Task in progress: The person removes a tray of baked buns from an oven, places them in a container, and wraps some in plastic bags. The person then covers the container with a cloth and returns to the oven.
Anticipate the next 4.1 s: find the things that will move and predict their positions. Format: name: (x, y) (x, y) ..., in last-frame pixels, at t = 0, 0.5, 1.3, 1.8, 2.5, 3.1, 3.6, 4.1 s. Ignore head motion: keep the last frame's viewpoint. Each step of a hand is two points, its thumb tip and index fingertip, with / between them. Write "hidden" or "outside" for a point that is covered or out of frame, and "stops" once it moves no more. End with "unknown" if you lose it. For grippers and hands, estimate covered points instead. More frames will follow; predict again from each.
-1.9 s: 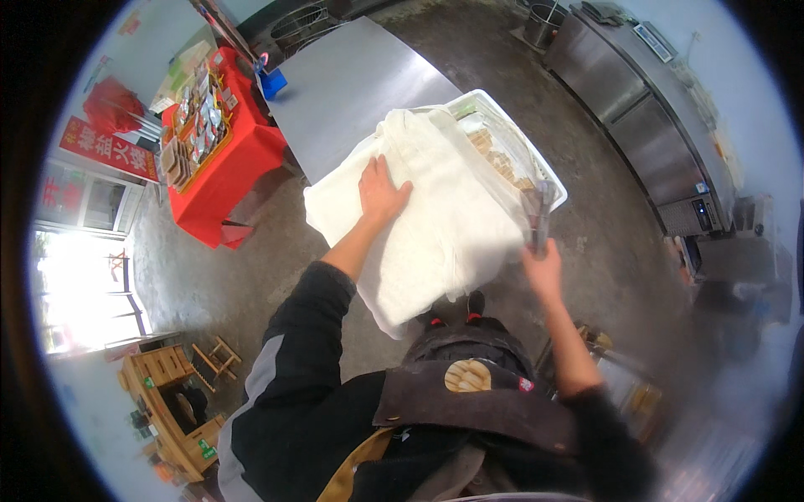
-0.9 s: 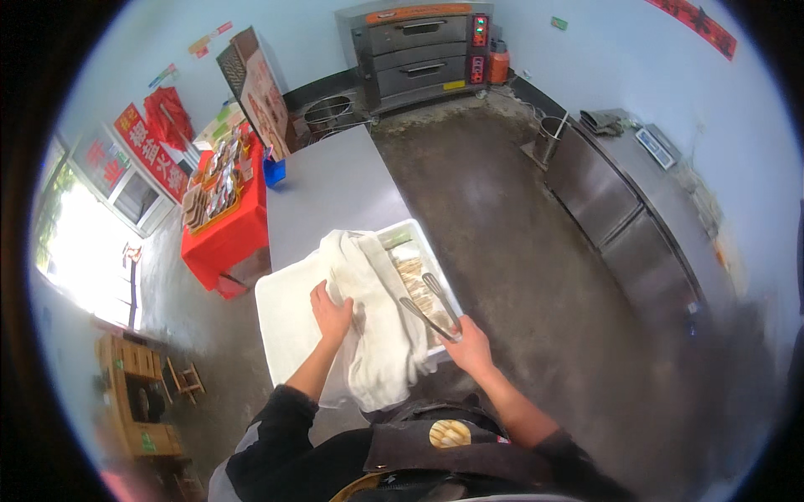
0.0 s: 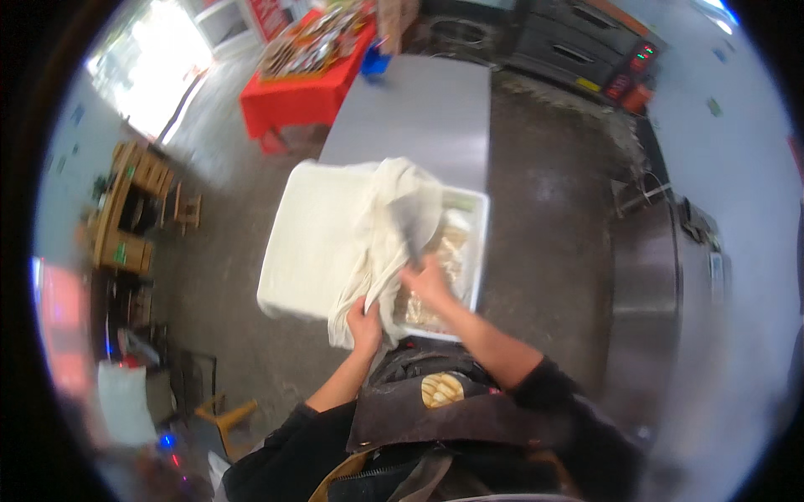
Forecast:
cream-white cloth: (349, 245) (373, 251) (372, 266) (376, 250) (391, 269) (382, 226) (393, 220) (390, 228)
metal tongs: (410, 232) (450, 164) (405, 212) (417, 213) (461, 274) (467, 284) (475, 289) (475, 289)
left hand: (379, 305)/(378, 298) (402, 324)/(403, 326) (386, 337)/(373, 339) (418, 317)/(378, 305) (428, 341)/(398, 332) (382, 288)/(365, 288) (383, 284)/(367, 283) (382, 283)/(364, 279)
right hand: (400, 273)/(416, 263) (433, 198)/(440, 192) (427, 206)/(427, 196) (441, 209)/(429, 196) (478, 255)/(467, 246) (482, 272)/(467, 256) (426, 250)/(418, 235) (411, 308)/(407, 295)

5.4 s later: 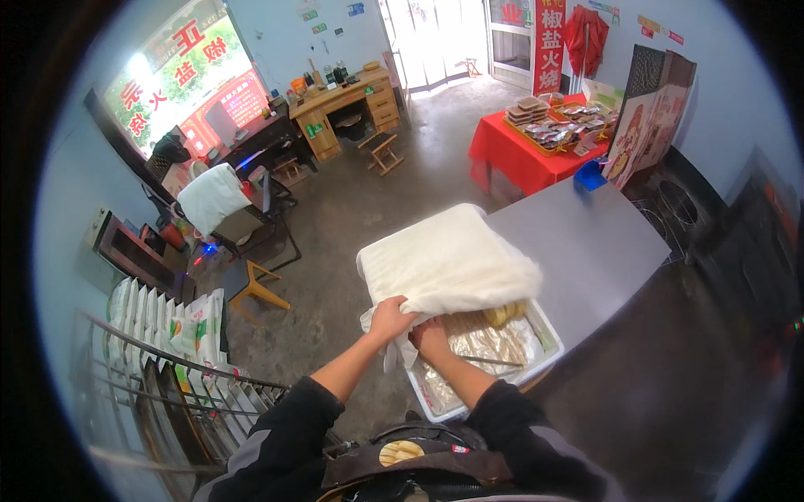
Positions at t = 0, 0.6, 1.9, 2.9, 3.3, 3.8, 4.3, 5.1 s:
cream-white cloth: (446, 266) (440, 284) (454, 279) hidden hidden hidden hidden hidden
metal tongs: (485, 368) (485, 368) (445, 350) hidden hidden hidden hidden hidden
left hand: (417, 313)/(407, 303) (425, 361)/(417, 343) (503, 359)/(495, 346) (661, 338)/(655, 337) (721, 284)/(717, 281) (725, 321)/(721, 322) (739, 287)/(736, 288) (765, 248)/(763, 244)
right hand: (411, 335)/(414, 323) (500, 302)/(502, 282) outside (674, 465)/(670, 471) (688, 438)/(686, 439) (749, 388)/(746, 392) (752, 360)/(749, 365) (779, 312)/(779, 312)

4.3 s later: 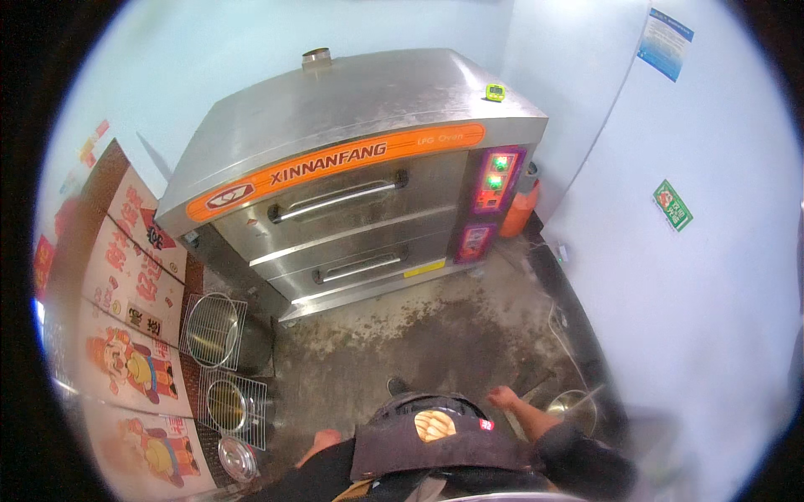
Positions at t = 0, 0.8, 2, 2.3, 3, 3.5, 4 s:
steel oven door with window and bar handle: (342, 206) (342, 206) (360, 268) (361, 258) (355, 206) (346, 201) (346, 201)
left hand: (343, 435)/(344, 435) (315, 303)/(308, 300) (348, 294)/(337, 287) (341, 287)/(332, 277) (320, 221)/(309, 204) (367, 415)/(358, 407) (382, 456)/(376, 454)
right hand: (486, 398)/(490, 399) (458, 285)/(460, 278) (400, 278)/(408, 267) (397, 269)/(406, 258) (380, 201)/(386, 188) (511, 431)/(513, 430) (521, 456)/(527, 455)

